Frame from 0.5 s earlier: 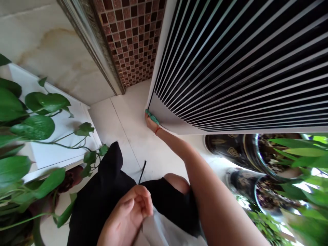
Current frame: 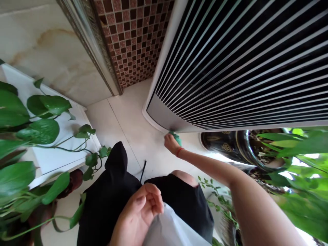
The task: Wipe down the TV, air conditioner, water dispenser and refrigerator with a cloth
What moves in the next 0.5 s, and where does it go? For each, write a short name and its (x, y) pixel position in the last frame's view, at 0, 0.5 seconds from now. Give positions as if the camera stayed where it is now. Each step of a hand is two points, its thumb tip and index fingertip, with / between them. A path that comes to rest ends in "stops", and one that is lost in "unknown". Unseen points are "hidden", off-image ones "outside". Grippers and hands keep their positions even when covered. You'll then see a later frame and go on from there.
green cleaning cloth: (176, 137) (163, 130)
left hand: (146, 194)/(158, 193) (146, 188)/(154, 187)
right hand: (136, 136)/(137, 134) (155, 133)/(157, 138)

